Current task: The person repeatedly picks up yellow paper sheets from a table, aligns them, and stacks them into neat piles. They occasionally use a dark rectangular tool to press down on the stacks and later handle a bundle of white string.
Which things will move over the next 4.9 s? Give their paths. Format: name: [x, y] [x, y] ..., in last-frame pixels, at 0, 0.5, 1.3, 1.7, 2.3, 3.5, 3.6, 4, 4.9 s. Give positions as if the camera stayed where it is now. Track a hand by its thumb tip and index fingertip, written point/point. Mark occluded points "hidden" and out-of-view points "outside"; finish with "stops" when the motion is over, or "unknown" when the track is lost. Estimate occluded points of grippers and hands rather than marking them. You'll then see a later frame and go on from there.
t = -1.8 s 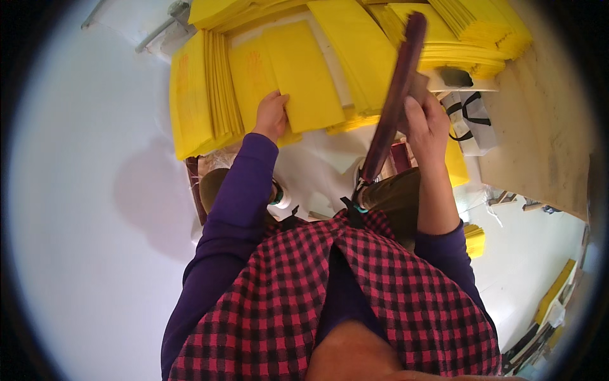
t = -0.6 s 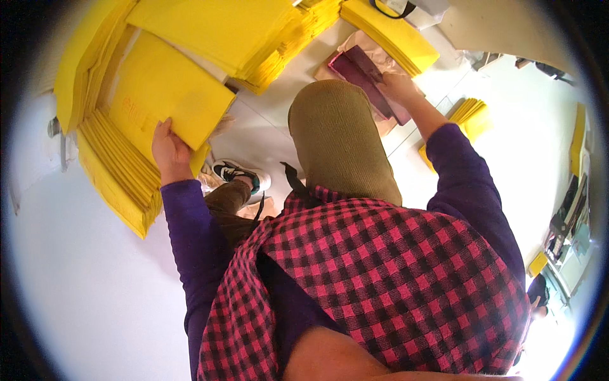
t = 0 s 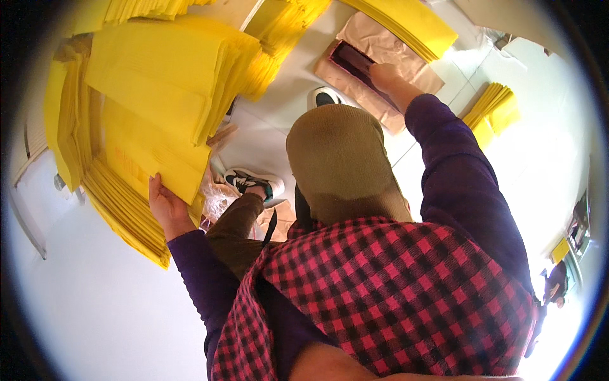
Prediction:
dark red wooden stamp block: [369, 73] [365, 73] [363, 74] [368, 74] [417, 53] [139, 134] [139, 134] [142, 130] [152, 125]
flat yellow paper bag: [157, 148] [154, 158] [154, 160] [155, 147] [151, 136] stops
left hand: [157, 174]/[155, 166] [155, 180]/[153, 173] [154, 182]/[154, 175] [160, 177]/[157, 168] [163, 162]/[161, 153] [162, 171]/[161, 153] [163, 170]/[162, 151] [160, 173]/[159, 156] [166, 168]/[164, 153]
right hand: [373, 74]/[376, 76] [371, 77]/[374, 78] [369, 80]/[371, 80] [374, 73]/[376, 74] [419, 63]/[431, 60] [131, 129]/[145, 110] [131, 129]/[145, 110] [135, 126]/[148, 110] [139, 123]/[150, 105]

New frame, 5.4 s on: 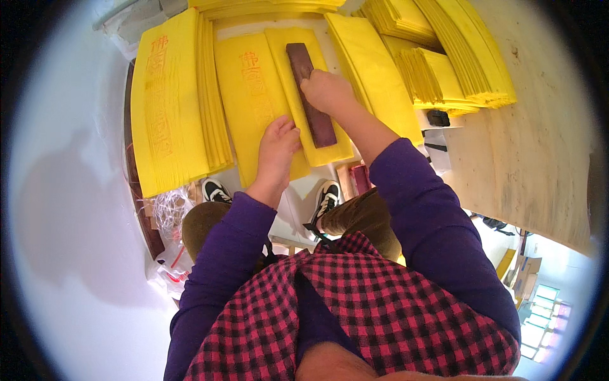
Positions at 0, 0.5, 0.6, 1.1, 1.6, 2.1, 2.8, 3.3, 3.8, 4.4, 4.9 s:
dark red wooden stamp block: [311, 93] [342, 70] [378, 73] [455, 200] [389, 213] [364, 194] [377, 188] stops
flat yellow paper bag: [306, 94] [306, 94] [306, 94] [306, 94] [306, 94] [306, 94] [311, 98] [330, 112] [320, 151] [265, 117] [149, 108]
left hand: [297, 129]/[288, 117] [297, 125]/[290, 111] [297, 125]/[291, 111] [289, 122]/[288, 112] [267, 114]/[263, 109] [259, 111]/[259, 111] [283, 109]/[283, 103] [293, 117]/[299, 107] [294, 172]/[288, 145] [211, 169]/[190, 105] [135, 132]/[136, 102]
right hand: [307, 81]/[316, 85] [347, 52]/[358, 59] [381, 48]/[390, 54] [451, 195]/[451, 198] [380, 211]/[382, 212] [362, 198]/[361, 198] [391, 185]/[387, 187] [396, 169]/[370, 166] [337, 130]/[322, 129] [319, 64]/[300, 42] [176, 69]/[180, 66]

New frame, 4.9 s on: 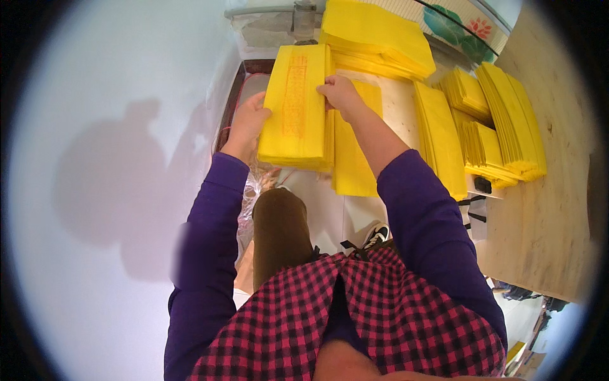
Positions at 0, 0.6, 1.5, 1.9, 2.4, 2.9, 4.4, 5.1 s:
flat yellow paper bag: [357, 143] [357, 143] [357, 143] [357, 143] [357, 143] [357, 139] [378, 159] [377, 158]
left hand: [273, 112]/[278, 92] [274, 113]/[280, 93] [272, 118]/[275, 97] [270, 117]/[271, 99] [258, 120]/[253, 104] [264, 149]/[257, 130] [363, 145]/[358, 131] [360, 147]/[352, 141]
right hand: [315, 84]/[316, 84] [321, 90]/[324, 90] [318, 95]/[323, 94] [327, 95]/[333, 97] [387, 185]/[385, 190] [373, 177]/[365, 175] [398, 205]/[390, 198] [398, 200]/[393, 191]

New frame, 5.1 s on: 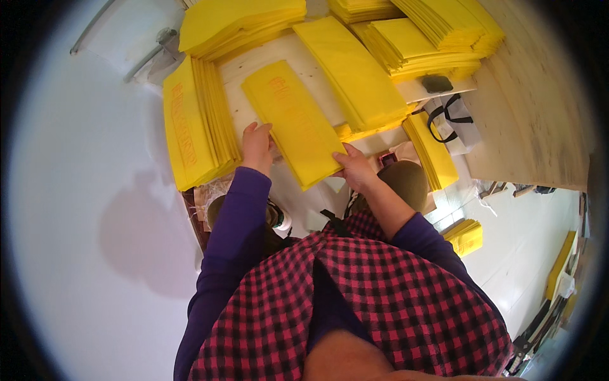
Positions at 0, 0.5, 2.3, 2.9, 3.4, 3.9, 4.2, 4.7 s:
flat yellow paper bag: [294, 122] [293, 109] [292, 84] stops
stack of stamped yellow paper bags: [197, 122] [197, 122] [197, 122] [197, 122] [197, 122] [198, 125] [209, 117] [211, 114]
left hand: [268, 124]/[263, 121] [276, 108]/[273, 100] unknown
right hand: [333, 152]/[328, 144] [336, 141]/[332, 132] unknown

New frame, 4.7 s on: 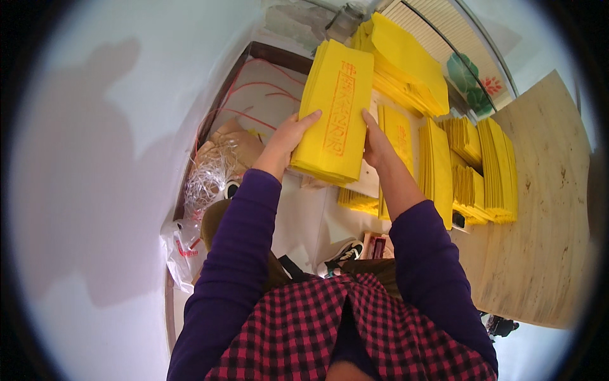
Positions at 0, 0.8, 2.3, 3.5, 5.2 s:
stack of stamped yellow paper bags: [335, 111] [334, 114] [346, 127] [363, 129] [365, 131]
left hand: [318, 112]/[319, 117] [316, 109]/[321, 116] [311, 121]/[333, 127] [348, 128]/[348, 131] [352, 135]/[346, 125]
right hand: [365, 109]/[349, 120] [365, 108]/[350, 124] [347, 117]/[359, 105] [365, 126]/[372, 118] [363, 132]/[379, 118]

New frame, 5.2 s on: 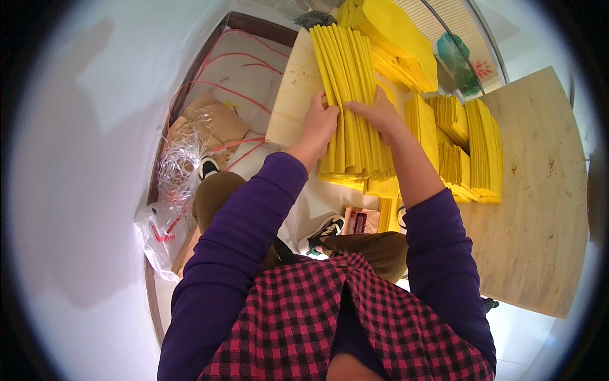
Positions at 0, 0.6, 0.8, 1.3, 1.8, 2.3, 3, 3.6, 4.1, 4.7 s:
left hand: [337, 106]/[330, 95] [319, 105]/[312, 89] [311, 109]/[306, 88] [310, 111]/[311, 93] [334, 102]/[324, 96] [332, 102]/[326, 99] [317, 107]/[315, 89] [331, 109]/[320, 96] [327, 108]/[324, 100] [331, 108]/[324, 103]

